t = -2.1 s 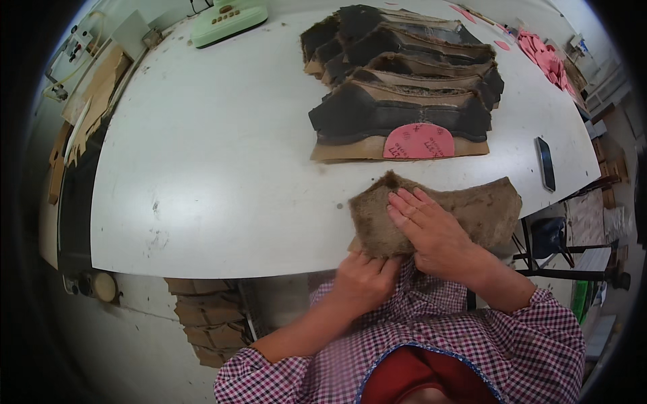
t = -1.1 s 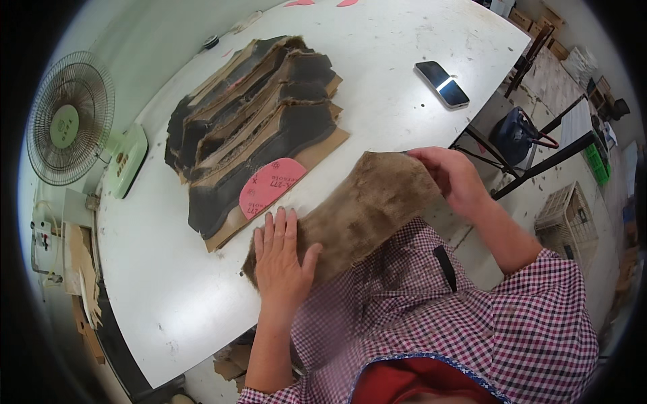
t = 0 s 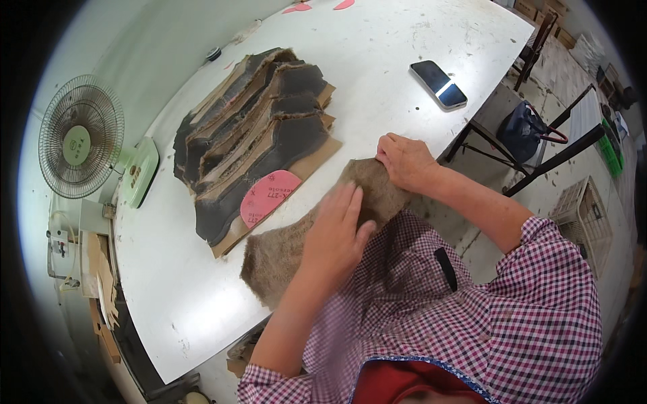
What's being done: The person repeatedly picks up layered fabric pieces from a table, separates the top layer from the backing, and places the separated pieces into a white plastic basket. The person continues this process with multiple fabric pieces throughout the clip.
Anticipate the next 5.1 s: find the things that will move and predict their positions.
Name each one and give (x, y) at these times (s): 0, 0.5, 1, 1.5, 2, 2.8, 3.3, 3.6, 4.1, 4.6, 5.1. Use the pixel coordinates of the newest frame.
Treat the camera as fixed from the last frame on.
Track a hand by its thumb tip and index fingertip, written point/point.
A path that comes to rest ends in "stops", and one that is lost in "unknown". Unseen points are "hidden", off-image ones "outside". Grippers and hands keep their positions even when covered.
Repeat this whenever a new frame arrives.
brown fur-lined shoe upper: (321, 230) (316, 239) (316, 235) (266, 238) (185, 296) (188, 305) stops
shoe upper with rippled fur lining: (261, 184) (261, 184) (261, 184) (261, 184) (261, 184) (279, 198) (388, 186) (334, 247) (275, 246) (326, 255) (313, 263)
left hand: (368, 226)/(354, 187) (370, 218)/(354, 183) (290, 260)/(256, 235) (248, 234)/(244, 243) (175, 271)/(163, 271) (282, 223)/(276, 218) (269, 207)/(263, 194) (270, 245)/(301, 203) (294, 278)/(291, 243) (298, 316)/(306, 269) (304, 307)/(311, 271)
right hand: (383, 156)/(386, 154) (357, 206)/(350, 171) unknown

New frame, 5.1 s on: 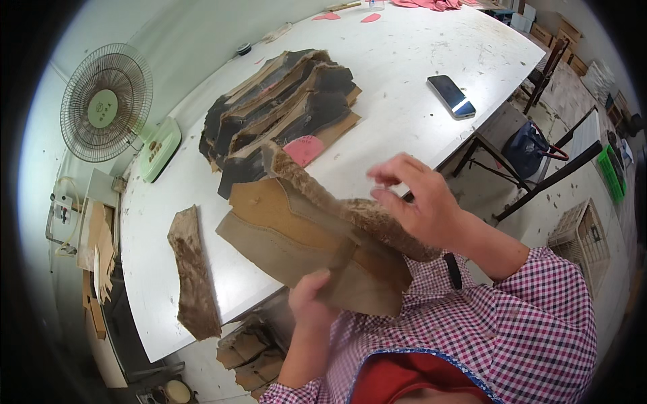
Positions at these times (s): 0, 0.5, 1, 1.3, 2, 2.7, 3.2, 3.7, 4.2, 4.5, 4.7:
shoe upper with rippled fur lining: (329, 240) (316, 238) (319, 243) (319, 255) (331, 258) (322, 265) (315, 272) (316, 270) (317, 276) (317, 274) (323, 276)
left hand: (318, 276)/(327, 246) (324, 287)/(329, 250) (329, 279)/(324, 242) (265, 231)/(280, 203) (276, 273)/(292, 240) (272, 266)/(285, 234) (265, 279)/(278, 241) (283, 282)/(297, 245) (296, 284)/(310, 248) (305, 281)/(318, 246) (316, 281)/(326, 248)
right hand: (379, 193)/(377, 176) (371, 247)/(372, 233) (377, 243)/(376, 235) (374, 238)/(373, 232) (362, 182)/(339, 185) (361, 203)/(358, 182) (360, 271)/(362, 253) (359, 262)/(362, 248) (353, 265)/(359, 254) (357, 267)/(361, 253) (359, 264)/(366, 254)

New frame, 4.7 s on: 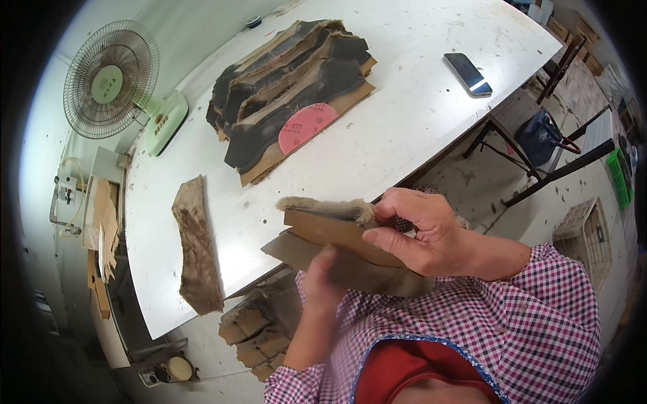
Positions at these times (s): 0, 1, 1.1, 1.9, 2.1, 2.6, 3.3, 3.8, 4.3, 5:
shoe upper with rippled fur lining: (339, 242) (367, 181) (368, 182) (373, 197) (369, 192) (319, 207) (320, 214) (305, 221) (305, 215) (296, 210)
left hand: (325, 252)/(337, 219) (379, 252)/(365, 215) (380, 242)/(364, 211) (365, 244)/(357, 214) (356, 268)/(373, 232) (358, 269)/(352, 235) (353, 289)/(346, 236) (343, 275)/(333, 234) (344, 286)/(334, 239) (347, 250)/(322, 221)
right hand: (373, 235)/(381, 224) (400, 115)/(391, 129) (401, 117)/(394, 131) (398, 114)/(393, 132) (393, 108)/(376, 118) (371, 170)/(357, 195) (357, 200)/(355, 205) (394, 228)/(391, 211) (394, 260)/(396, 239) (387, 247)/(389, 233)

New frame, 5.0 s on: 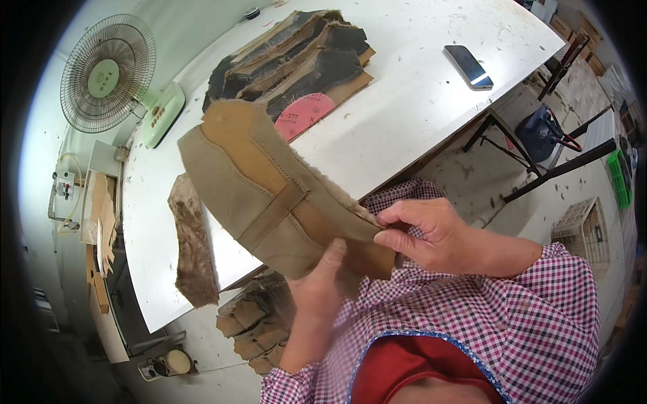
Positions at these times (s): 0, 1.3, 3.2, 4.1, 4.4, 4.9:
shoe upper with rippled fur lining: (288, 202) (289, 182) (350, 179) (336, 183) (330, 185) (336, 181)
left hand: (342, 243)/(315, 213) (373, 251)/(349, 224) (336, 216)/(320, 190) (280, 203)/(275, 212) (277, 206)/(270, 209) (275, 207)/(268, 211)
right hand: (382, 241)/(385, 226) (373, 233)/(374, 215) (382, 132)/(384, 128) (381, 159)/(364, 130) (379, 168)/(359, 138) unknown

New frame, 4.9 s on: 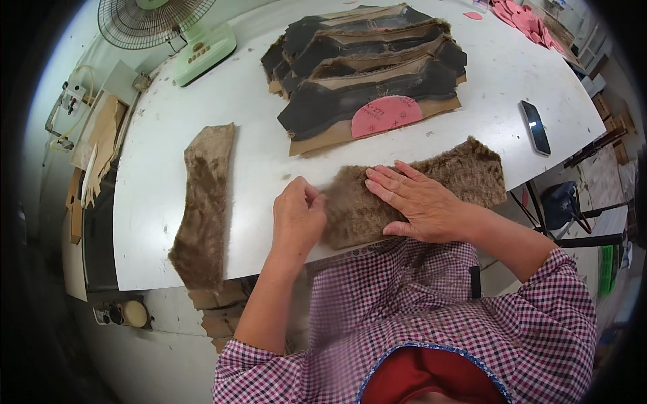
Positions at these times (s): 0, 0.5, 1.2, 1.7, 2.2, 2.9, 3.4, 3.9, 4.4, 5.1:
shoe upper with rippled fur lining: (404, 197) (418, 188) (408, 188) (218, 169) (201, 207) stops
tan shoe upper with fur lining: (374, 105) (374, 105) (374, 105) (374, 105) (374, 105) (400, 143) (483, 160) (383, 196) (407, 203) (398, 227)
left hand: (320, 199)/(312, 202) (408, 167)/(384, 138) (404, 178)/(403, 149) (188, 160)/(194, 176) (271, 117)/(249, 99) (393, 98)/(402, 84) (406, 104)/(408, 96) (369, 180)/(399, 151) (362, 239)/(376, 222) (385, 267)/(398, 225)

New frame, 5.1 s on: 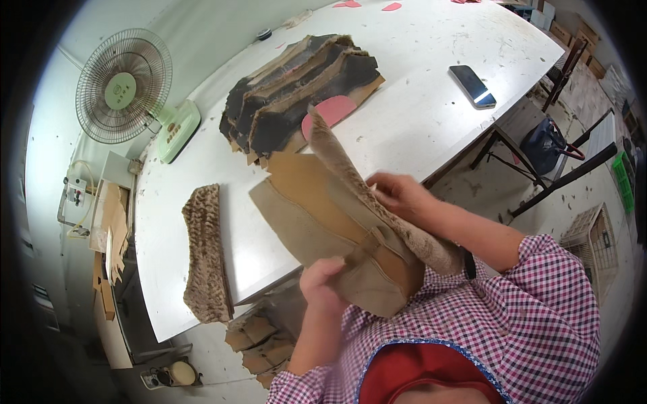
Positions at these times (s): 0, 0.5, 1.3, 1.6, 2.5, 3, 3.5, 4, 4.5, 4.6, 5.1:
tan shoe upper with fur lining: (349, 227) (331, 221) (342, 218) (341, 216) (348, 233) (355, 233) (349, 249) (329, 251) (331, 256) (331, 256) (338, 260)
left hand: (329, 260)/(340, 225) (338, 272)/(341, 227) (339, 260)/(338, 231) (370, 255)/(355, 231) (298, 248)/(312, 211) (307, 269)/(321, 227) (304, 270)/(315, 228) (291, 279)/(306, 233) (306, 276)/(321, 236) (311, 277)/(324, 237) (322, 278)/(338, 244)
right hand: (367, 192)/(369, 193) (383, 228)/(381, 210) (391, 202)/(394, 204) (390, 203)/(393, 206) (397, 199)/(381, 187) (379, 170)/(371, 159) (349, 186)/(349, 179) (376, 254)/(375, 232) (380, 251)/(384, 238) (376, 247)/(379, 233) (369, 252)/(375, 237)

